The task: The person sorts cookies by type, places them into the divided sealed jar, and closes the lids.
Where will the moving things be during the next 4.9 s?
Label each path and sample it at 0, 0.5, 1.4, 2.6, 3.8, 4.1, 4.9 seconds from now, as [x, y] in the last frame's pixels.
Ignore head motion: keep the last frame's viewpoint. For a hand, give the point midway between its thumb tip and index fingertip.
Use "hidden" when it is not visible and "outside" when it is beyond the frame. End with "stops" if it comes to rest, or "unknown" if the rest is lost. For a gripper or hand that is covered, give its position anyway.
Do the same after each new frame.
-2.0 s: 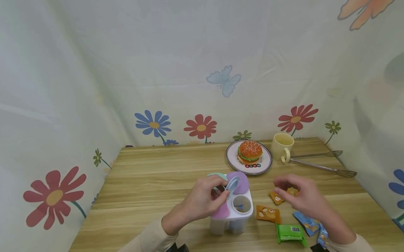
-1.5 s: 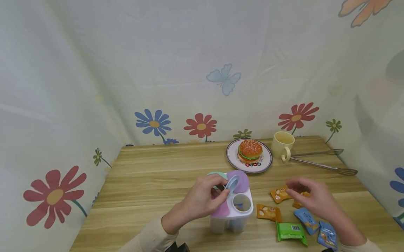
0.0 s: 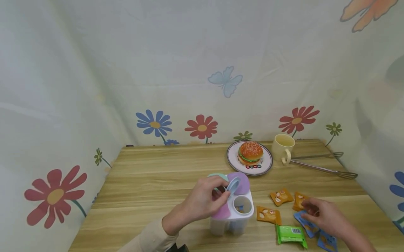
blue cookie packet: [307, 223] [307, 223] [307, 224] [301, 212] [284, 198] [278, 195] [263, 190]
right hand: [294, 208] [295, 213] [295, 215] [294, 210] [278, 193] [272, 192] [259, 187]

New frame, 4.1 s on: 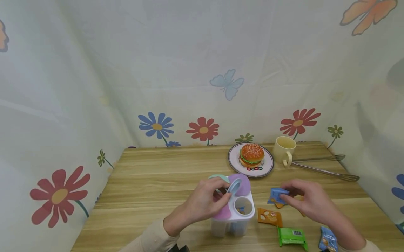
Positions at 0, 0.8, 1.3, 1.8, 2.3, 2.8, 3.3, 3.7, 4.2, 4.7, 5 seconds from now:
blue cookie packet: [278, 196] [263, 190] [253, 193] [246, 195] [244, 198] [244, 208] stops
right hand: [273, 193] [259, 188] [249, 190] [244, 191] [242, 194] [243, 194] [248, 193] [261, 191] [278, 189] [292, 193] [298, 196]

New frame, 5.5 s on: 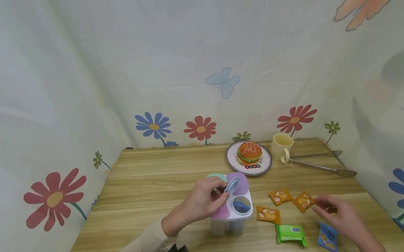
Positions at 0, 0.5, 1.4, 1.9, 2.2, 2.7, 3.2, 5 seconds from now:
blue cookie packet: [328, 237] [328, 237] [327, 238] [327, 235] [326, 231] [321, 219] [307, 206] [270, 189]
right hand: [306, 202] [314, 212] [317, 231] [319, 228] [318, 222] [312, 211] [301, 200] [266, 184]

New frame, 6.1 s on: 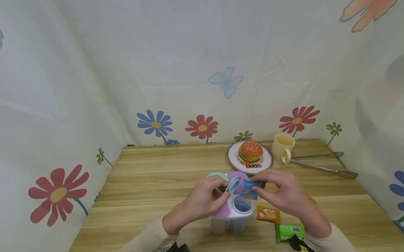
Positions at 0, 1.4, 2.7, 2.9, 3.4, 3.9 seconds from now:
light blue flip lid: [234, 184] [233, 184] [235, 186] [235, 187] [240, 193] [242, 199]
blue cookie packet: [251, 190] [240, 199] [242, 209] [242, 209] [242, 209] hidden
left hand: [225, 191] [225, 190] [228, 193] [229, 193] [232, 198] [235, 204]
right hand: [247, 185] [237, 199] [242, 206] [243, 204] [241, 201] [240, 203]

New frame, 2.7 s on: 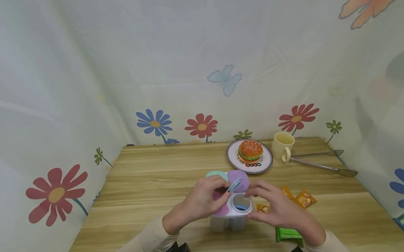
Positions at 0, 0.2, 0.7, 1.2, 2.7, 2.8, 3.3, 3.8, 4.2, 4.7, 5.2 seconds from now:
light blue flip lid: [234, 185] [234, 186] [239, 192] [241, 198] [243, 202] stops
left hand: [227, 191] [228, 191] [231, 196] [235, 203] [243, 208] [243, 209] [242, 209] [225, 190] [204, 173] [207, 182] [208, 188]

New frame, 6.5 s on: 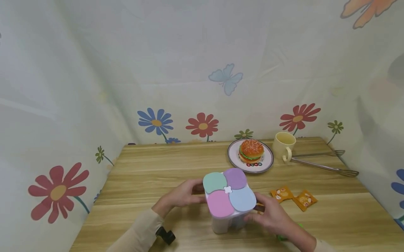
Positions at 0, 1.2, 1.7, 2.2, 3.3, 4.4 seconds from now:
light blue flip lid: [242, 199] [244, 186] [241, 182] [238, 178] stops
left hand: [208, 190] [205, 200] [207, 208] [208, 212] [207, 207] [216, 195]
right hand: [238, 204] [242, 193] [242, 188] [239, 185] [241, 185] [249, 194]

